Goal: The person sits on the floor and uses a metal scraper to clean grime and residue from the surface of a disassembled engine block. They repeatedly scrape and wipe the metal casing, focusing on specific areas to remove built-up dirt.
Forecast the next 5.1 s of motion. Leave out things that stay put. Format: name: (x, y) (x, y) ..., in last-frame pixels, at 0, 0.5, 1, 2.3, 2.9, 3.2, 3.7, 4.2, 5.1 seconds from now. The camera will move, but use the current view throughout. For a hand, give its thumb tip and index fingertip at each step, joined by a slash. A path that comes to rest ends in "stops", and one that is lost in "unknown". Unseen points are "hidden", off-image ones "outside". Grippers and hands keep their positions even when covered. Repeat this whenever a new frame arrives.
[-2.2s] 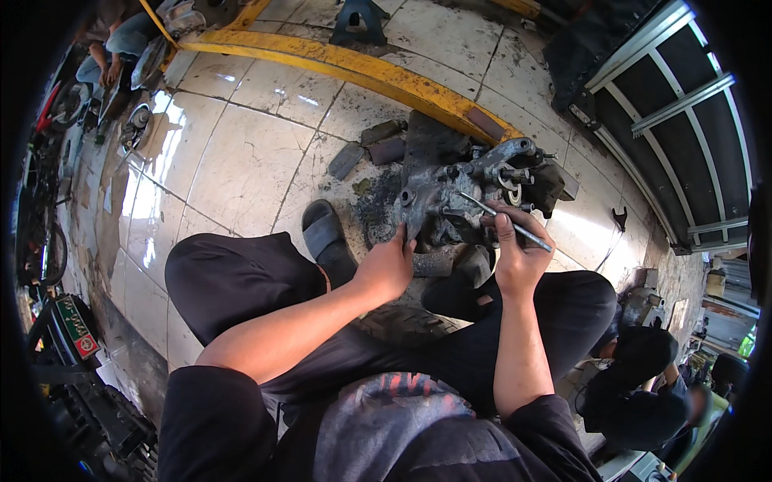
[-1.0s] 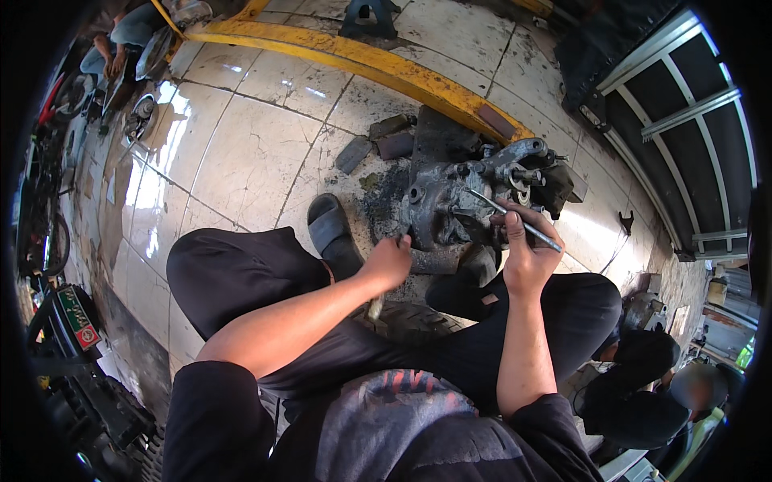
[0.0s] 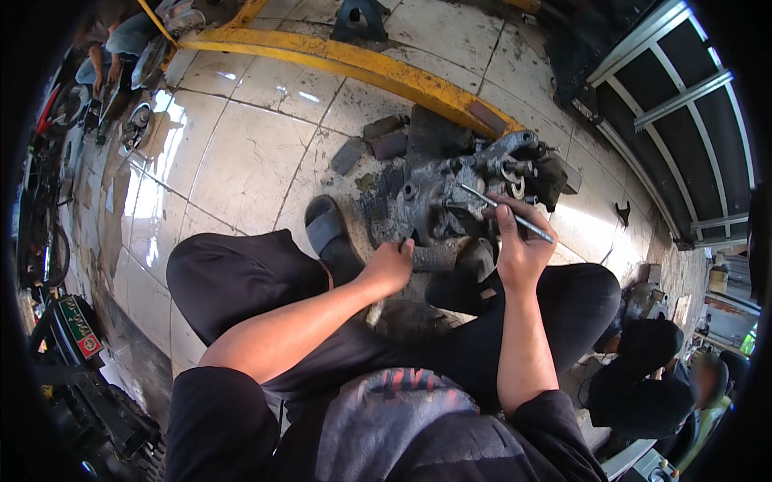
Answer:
metal scraper: (398, 248) (399, 236) (397, 237) (380, 244) (391, 244) (392, 237) (395, 242) (401, 244) (403, 235)
left hand: (411, 239)/(402, 258) (408, 228)/(395, 218) (407, 234)/(394, 223) (386, 249)/(395, 253) (395, 250)/(398, 255) (398, 244)/(401, 248) (398, 254)/(399, 250) (403, 259)/(401, 249) (405, 254)/(402, 244)

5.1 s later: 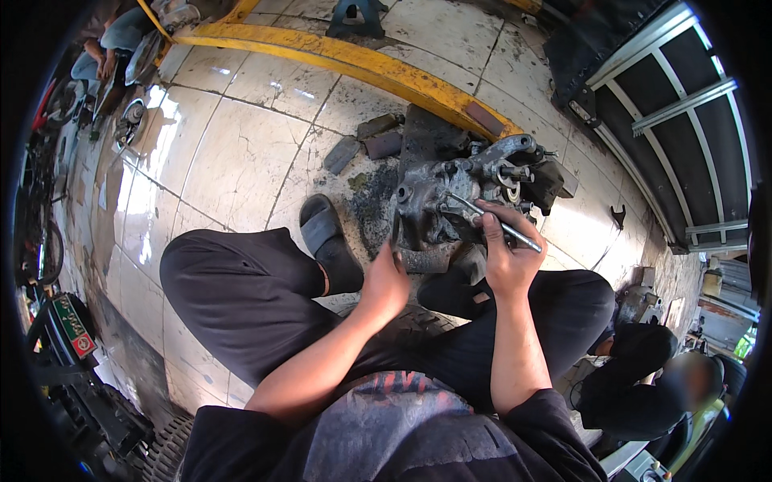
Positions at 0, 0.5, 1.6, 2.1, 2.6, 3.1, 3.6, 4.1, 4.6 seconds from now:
left hand: (397, 256)/(393, 245) (398, 253)/(394, 239) (398, 276)/(387, 243) (401, 271)/(394, 244) (401, 273)/(394, 246) (394, 267)/(387, 236) (385, 255)/(383, 226) (380, 257)/(387, 223) (369, 275)/(384, 231)

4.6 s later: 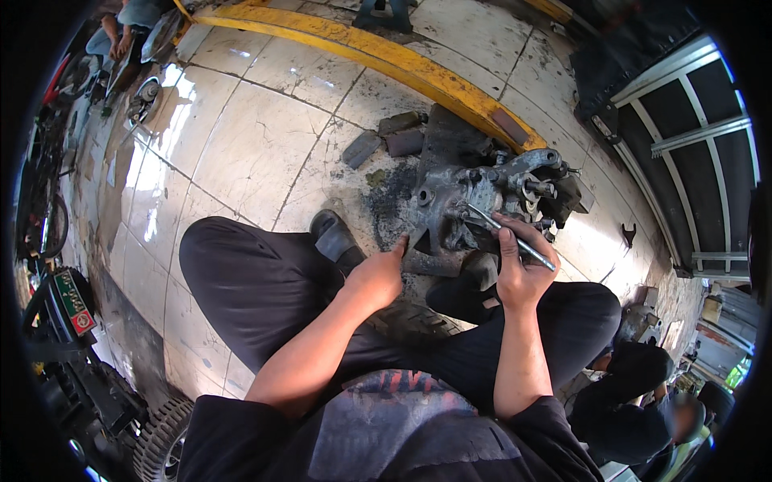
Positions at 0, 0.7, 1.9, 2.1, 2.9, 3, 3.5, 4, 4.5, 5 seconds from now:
metal scraper: (410, 241) (412, 225) (401, 232) (407, 243) (409, 233) (411, 238) (410, 235) (410, 228) (407, 235) (403, 235)
left hand: (382, 273)/(401, 230) (389, 257)/(398, 219) (394, 267)/(394, 254) (396, 279)/(397, 246) (394, 270)/(400, 232) (395, 271)/(401, 234) (396, 262)/(399, 227) (392, 260)/(399, 220) (386, 263)/(396, 227) (393, 258)/(399, 226)
right hand: (501, 227)/(501, 221) (495, 228)/(496, 220) (494, 227)/(494, 221) (493, 231)/(495, 224) (492, 230)/(493, 223) (492, 230)/(493, 223) (491, 230)/(493, 224) (491, 230)/(492, 225) (488, 230)/(489, 223) (486, 233)/(487, 228)

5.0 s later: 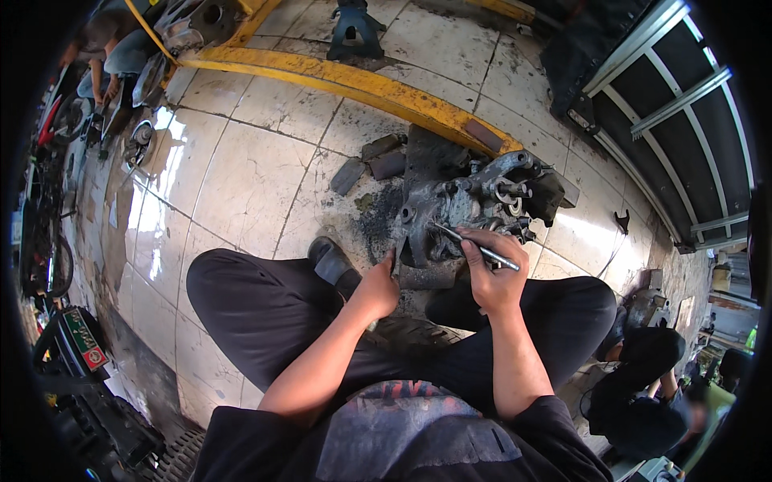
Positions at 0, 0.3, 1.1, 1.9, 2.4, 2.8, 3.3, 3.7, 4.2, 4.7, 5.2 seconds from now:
metal scraper: (394, 253) (389, 257) (389, 242) (393, 241) (397, 244) (396, 253) (394, 263) (394, 265) (387, 262) (377, 266) (370, 263)
left hand: (387, 276)/(390, 245) (397, 273)/(391, 247) (399, 250)/(389, 236) (399, 247)/(389, 233) (401, 252)/(392, 237) (401, 254)/(392, 244) (400, 265)/(394, 263) (405, 260)/(398, 281) (396, 261)/(389, 281) (379, 248)/(385, 263) (386, 266)/(359, 240)

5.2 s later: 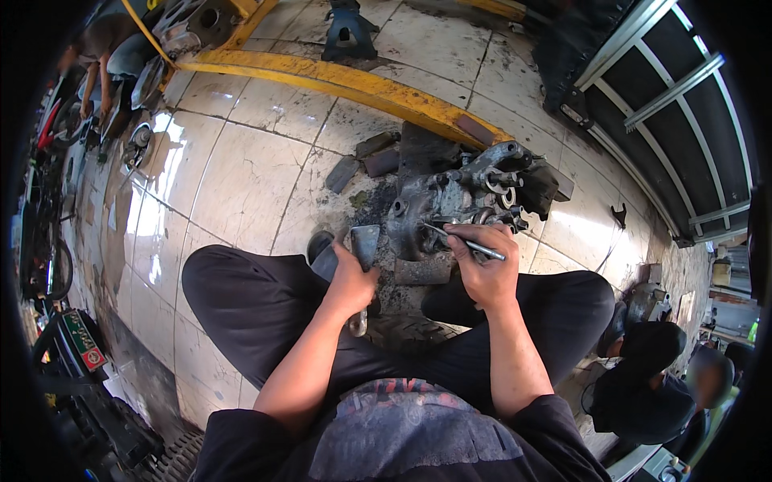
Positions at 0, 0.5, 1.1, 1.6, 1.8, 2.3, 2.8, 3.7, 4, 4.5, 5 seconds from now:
metal scraper: (363, 258) (389, 252) (391, 247) (393, 242) (393, 244) (389, 240) (390, 236) (391, 241) (388, 237) (389, 228) (384, 232)
left hand: (379, 261)/(352, 236) (394, 257)/(387, 239) (395, 248)/(390, 238) (395, 243)/(392, 235) (396, 243)/(392, 236) (392, 239)/(391, 242) (394, 237)/(391, 245) (394, 240)/(387, 255) (394, 239)/(388, 252) (393, 237)/(387, 238) (389, 239)/(383, 252)

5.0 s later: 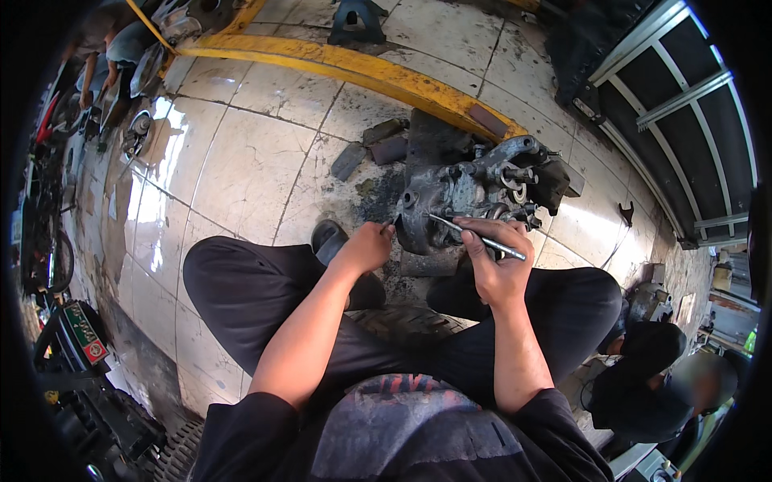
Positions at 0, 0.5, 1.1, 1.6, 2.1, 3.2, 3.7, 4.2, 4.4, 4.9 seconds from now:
metal scraper: (391, 223) (390, 227) (388, 220) (394, 228) (395, 226) (403, 226) (374, 237) (432, 256) (435, 255) (434, 246)
thin steel punch rod: (478, 236) (480, 241) (480, 236) (478, 237) (480, 238) (493, 234) hidden hidden hidden hidden
left hand: (396, 231)/(389, 244) (392, 233)/(389, 229) (392, 221)/(389, 211) (395, 233)/(394, 222) (399, 232)/(397, 226) (408, 226)/(401, 233) (370, 188)/(375, 206) (428, 240)/(441, 256) (422, 244)/(427, 249) (426, 256)/(428, 231)
right hand: (465, 235)/(464, 230) (465, 238)/(465, 233) (465, 233)/(464, 228) (464, 233)/(464, 228) (467, 233)/(465, 226) (478, 229)/(480, 219) (458, 264)/(469, 261) (434, 286)/(440, 254) (442, 285)/(448, 248) (425, 284)/(443, 239)

